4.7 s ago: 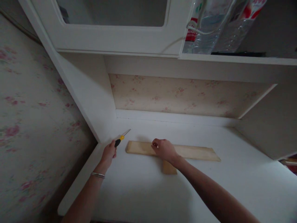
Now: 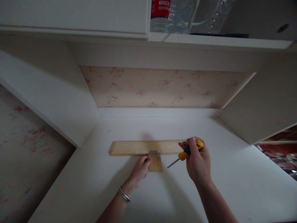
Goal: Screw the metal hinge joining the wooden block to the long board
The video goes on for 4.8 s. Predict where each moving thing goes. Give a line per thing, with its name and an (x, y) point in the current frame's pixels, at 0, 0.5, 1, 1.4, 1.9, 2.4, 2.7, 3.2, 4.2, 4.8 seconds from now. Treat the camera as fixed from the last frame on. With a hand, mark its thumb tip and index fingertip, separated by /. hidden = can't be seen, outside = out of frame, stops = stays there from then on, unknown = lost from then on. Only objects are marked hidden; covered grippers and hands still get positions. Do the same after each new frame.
yellow and black screwdriver: (184, 155) (167, 141) (161, 141) (160, 140) stops
right hand: (193, 140)/(190, 141) (170, 125)/(170, 131) (158, 128)/(161, 133) (156, 131)/(160, 134) (152, 124)/(156, 131) (151, 123)/(155, 130) (152, 120)/(154, 127) (148, 122)/(153, 129) (158, 141)/(156, 136) (153, 135)/(161, 135)

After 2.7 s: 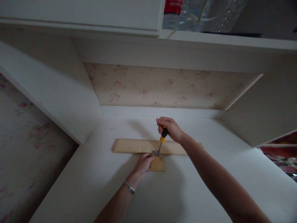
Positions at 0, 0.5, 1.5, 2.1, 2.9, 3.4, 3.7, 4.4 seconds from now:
right hand: (157, 120)/(159, 127) (153, 122)/(157, 128) (162, 141)/(161, 136) (158, 135)/(166, 135) (158, 136)/(162, 132) (161, 136)/(167, 135) stops

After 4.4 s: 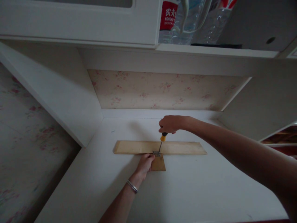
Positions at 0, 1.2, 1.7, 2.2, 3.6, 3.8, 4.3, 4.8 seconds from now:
right hand: (161, 134)/(165, 133) (161, 136)/(161, 132) (162, 134)/(163, 132) (160, 134)/(161, 130) (161, 132)/(164, 131) (162, 134)/(159, 131) (160, 132)/(164, 129) (163, 135)/(161, 131)

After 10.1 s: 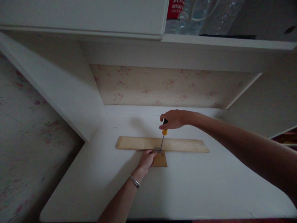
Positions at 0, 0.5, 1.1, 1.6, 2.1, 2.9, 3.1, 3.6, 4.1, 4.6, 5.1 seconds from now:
yellow and black screwdriver: (165, 132) (166, 133) (172, 127) (198, 149) (197, 162) (195, 163) (199, 163) (209, 177) (202, 167) (181, 143) (175, 140)
left hand: (157, 153)/(157, 155) (156, 153)/(156, 157) (159, 147)/(159, 149) (162, 147)/(162, 150) (162, 147)/(161, 150) (124, 129)/(123, 133) (118, 130)/(117, 133) (118, 128)/(116, 129) (122, 133)/(121, 135) (154, 158)/(153, 156) (158, 151)/(158, 156)
right hand: (163, 128)/(163, 124) (165, 126)/(163, 122) (183, 122)/(173, 124) (208, 151)/(205, 146) (210, 167)/(207, 162) (210, 169)/(210, 165) (216, 165)/(214, 163) (224, 170)/(220, 168) (214, 155)/(209, 155) (197, 126)/(190, 132) (184, 125)/(179, 131)

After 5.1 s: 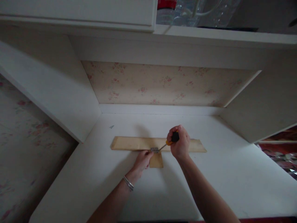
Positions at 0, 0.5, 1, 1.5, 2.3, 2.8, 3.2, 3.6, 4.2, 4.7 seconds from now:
yellow and black screwdriver: (169, 142) (164, 143) (160, 142) (158, 139) (158, 140) (157, 140) (157, 140) (156, 140) stops
right hand: (179, 126)/(174, 132) (167, 129)/(166, 135) (155, 132)/(158, 136) (158, 135)/(159, 131) (156, 137)/(162, 133) (156, 135)/(162, 131) (156, 136)/(160, 130) (155, 139)/(157, 130) (155, 135)/(158, 129) (154, 134)/(162, 130)

